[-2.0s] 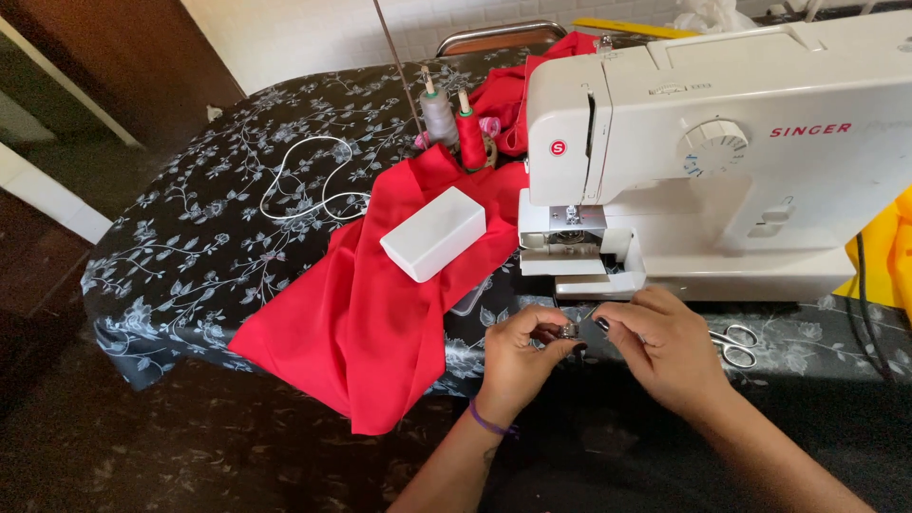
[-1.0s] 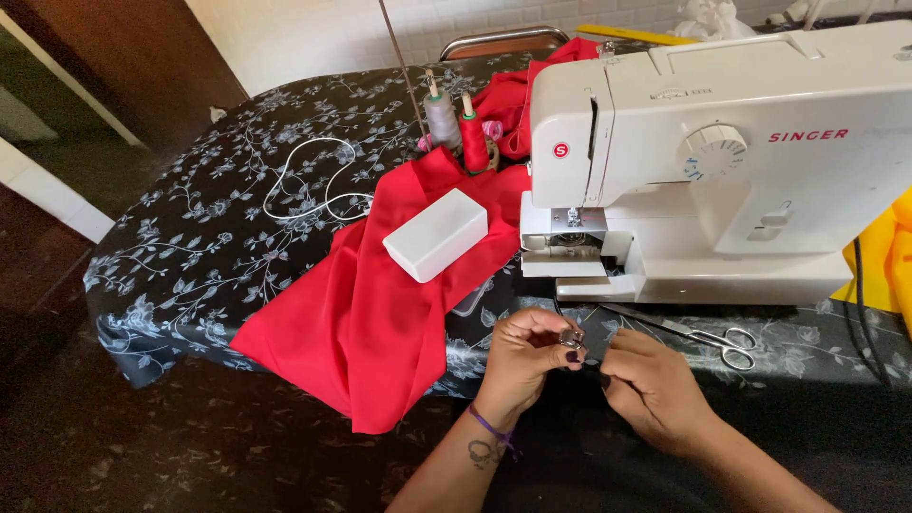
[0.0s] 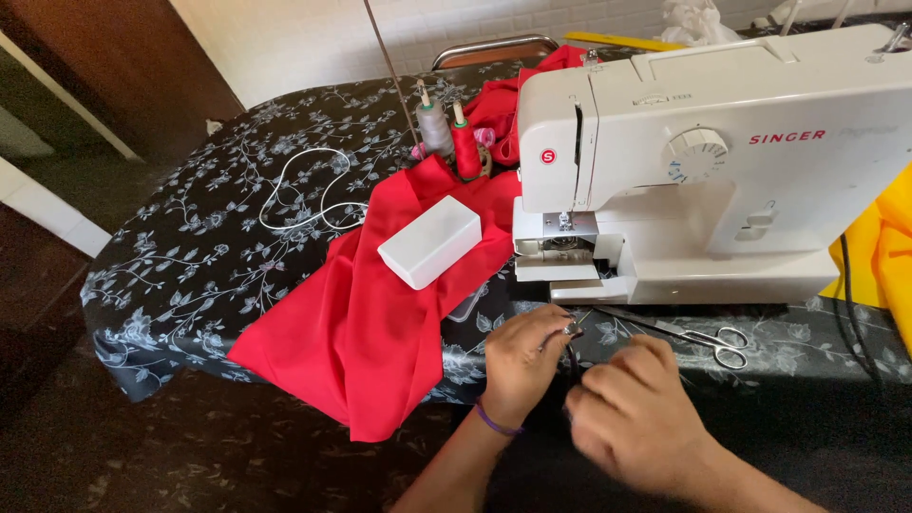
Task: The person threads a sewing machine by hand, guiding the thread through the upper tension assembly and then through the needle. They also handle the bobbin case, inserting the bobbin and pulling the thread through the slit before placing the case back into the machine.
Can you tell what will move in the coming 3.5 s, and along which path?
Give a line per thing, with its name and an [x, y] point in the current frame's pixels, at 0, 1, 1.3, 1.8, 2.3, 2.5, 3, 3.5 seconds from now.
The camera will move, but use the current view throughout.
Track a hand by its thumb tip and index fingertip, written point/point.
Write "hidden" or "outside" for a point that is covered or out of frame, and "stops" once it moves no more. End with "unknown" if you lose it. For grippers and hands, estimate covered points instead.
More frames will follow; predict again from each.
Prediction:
metal bobbin case: [571, 328] [559, 277] [558, 263] [562, 244] hidden hidden hidden hidden
left hand: [572, 326]/[569, 324] [562, 281]/[550, 282] [559, 263]/[553, 267] [557, 252]/[560, 255] [562, 247]/[562, 252] [561, 246]/[563, 255] [558, 247]/[556, 258] [598, 220]/[573, 213]
right hand: [573, 407]/[574, 407] [568, 281]/[564, 273] [572, 268]/[563, 261] [574, 279]/[574, 257] [571, 292]/[575, 266] [572, 288]/[575, 263] [571, 299]/[575, 270] [617, 306]/[616, 286]

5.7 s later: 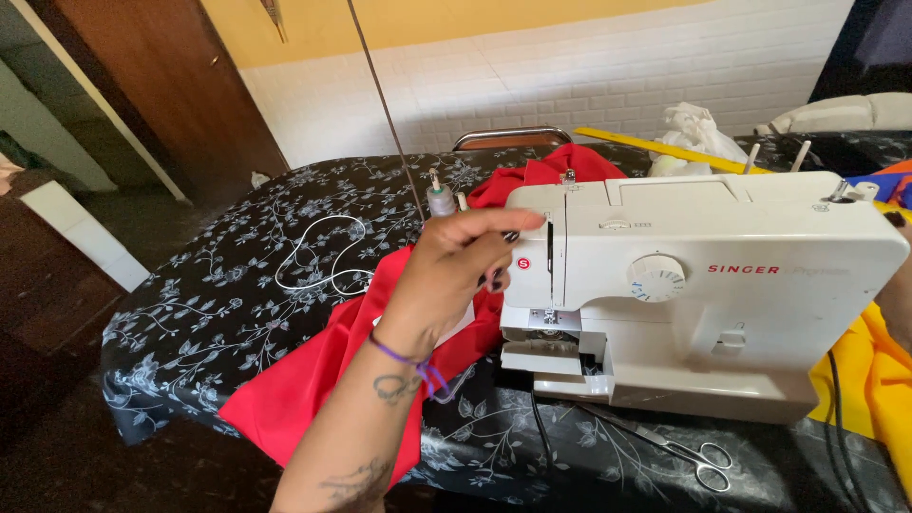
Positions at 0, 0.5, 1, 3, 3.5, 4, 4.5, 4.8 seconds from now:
thin sewing thread: [530, 232] [516, 138] hidden [537, 361] [538, 362] [551, 394] [534, 406] [538, 400]
left hand: [508, 241]/[532, 220] [508, 144]/[516, 117] [491, 433]/[513, 423] [529, 359]/[535, 363] [529, 361]/[540, 361] [545, 394]/[549, 395] [518, 396]/[528, 403] [507, 388]/[516, 384]

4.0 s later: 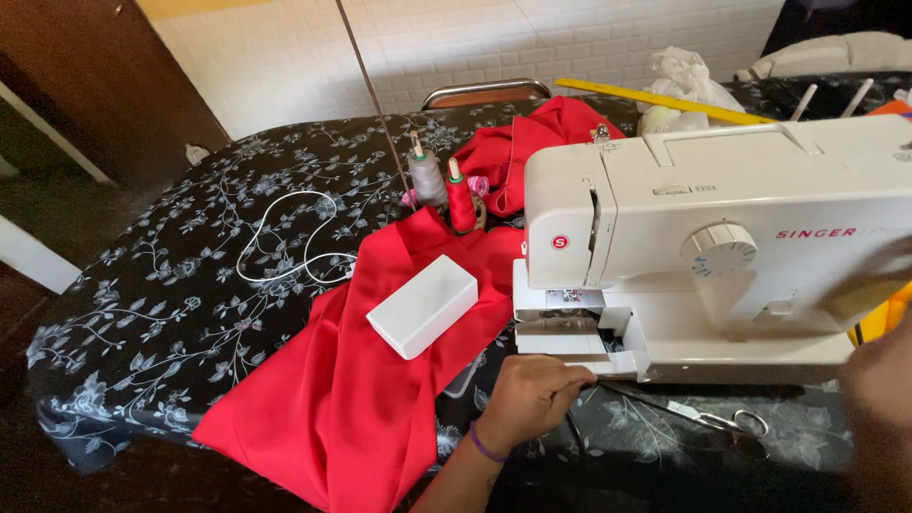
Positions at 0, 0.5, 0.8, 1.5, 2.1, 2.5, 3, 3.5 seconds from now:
thin sewing thread: [593, 376] [582, 395] [587, 389] [592, 385] [589, 374] [579, 370] [578, 361] [569, 312]
left hand: [585, 377]/[591, 378] [568, 389]/[581, 395] [553, 380]/[563, 374] [586, 391]/[592, 373] [580, 371]/[588, 362] [560, 356]/[559, 365] [576, 359]/[574, 364] [552, 306]/[552, 312]
right hand: [887, 333]/[901, 300] [604, 395]/[591, 388] [627, 409]/[614, 400] [607, 396]/[596, 386] [603, 380]/[596, 376] [599, 377]/[589, 367] [595, 377]/[588, 364] [590, 322]/[583, 316]

